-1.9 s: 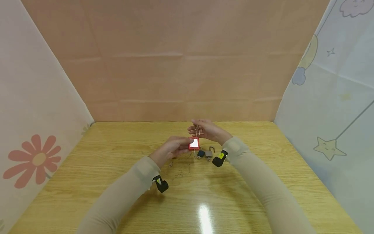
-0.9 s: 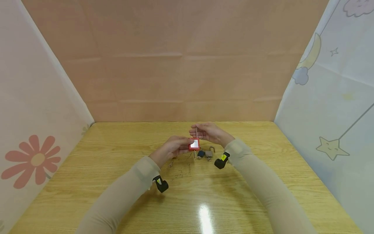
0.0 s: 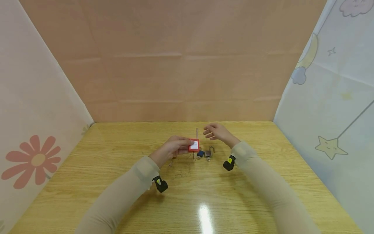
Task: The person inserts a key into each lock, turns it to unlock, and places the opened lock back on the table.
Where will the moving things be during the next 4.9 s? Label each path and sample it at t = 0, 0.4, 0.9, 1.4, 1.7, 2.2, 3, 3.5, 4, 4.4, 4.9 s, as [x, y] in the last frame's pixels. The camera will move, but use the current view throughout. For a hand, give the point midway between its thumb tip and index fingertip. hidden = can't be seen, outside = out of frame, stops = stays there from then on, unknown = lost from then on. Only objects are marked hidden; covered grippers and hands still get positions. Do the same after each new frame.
red padlock: [194, 145] [195, 148] [194, 148] [191, 150] [190, 151] [191, 153] [190, 153] stops
red padlock's key: [194, 155] [195, 158] [194, 158] [189, 160] stops
left hand: [196, 142] [196, 144] [195, 144] [194, 146] [193, 148] [194, 150] [193, 152] [191, 153] stops
right hand: [209, 128] [219, 131] [223, 134] stops

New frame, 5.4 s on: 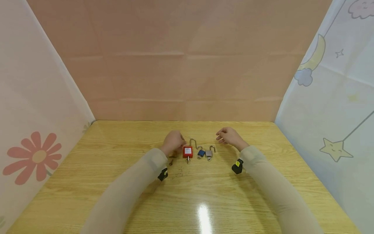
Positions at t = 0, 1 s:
left hand: [188, 145] [160, 140]

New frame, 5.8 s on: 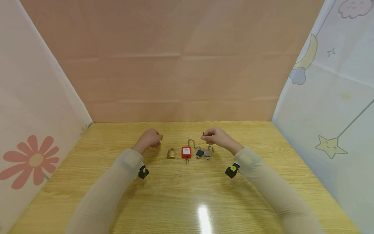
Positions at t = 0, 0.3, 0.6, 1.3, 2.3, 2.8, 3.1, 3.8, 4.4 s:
brass padlock: [171, 155] [171, 155] [171, 155] [171, 155] [171, 155] [171, 155] [171, 155] [173, 152] [172, 146]
small silver key: [203, 135] [206, 136] [209, 137] [213, 138] [213, 141] stops
left hand: [163, 140] [164, 140] [164, 140] [164, 139] [164, 141] [165, 143] [167, 149] [176, 157] [177, 150]
right hand: [204, 139] [209, 139] [211, 140] [215, 140] stops

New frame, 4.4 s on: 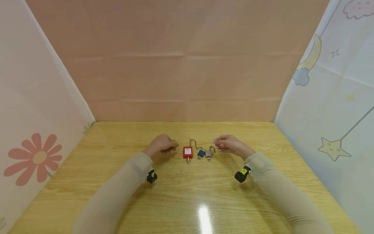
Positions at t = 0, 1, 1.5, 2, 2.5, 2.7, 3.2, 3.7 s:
brass padlock: [174, 146] [191, 141] [192, 143] stops
small silver key: [214, 142] [213, 143] [212, 143] [208, 141] [197, 148] stops
left hand: [178, 150] [195, 141] stops
right hand: [217, 143] [217, 143] [216, 144] [211, 145] [201, 152] [201, 154] [199, 152] [198, 151]

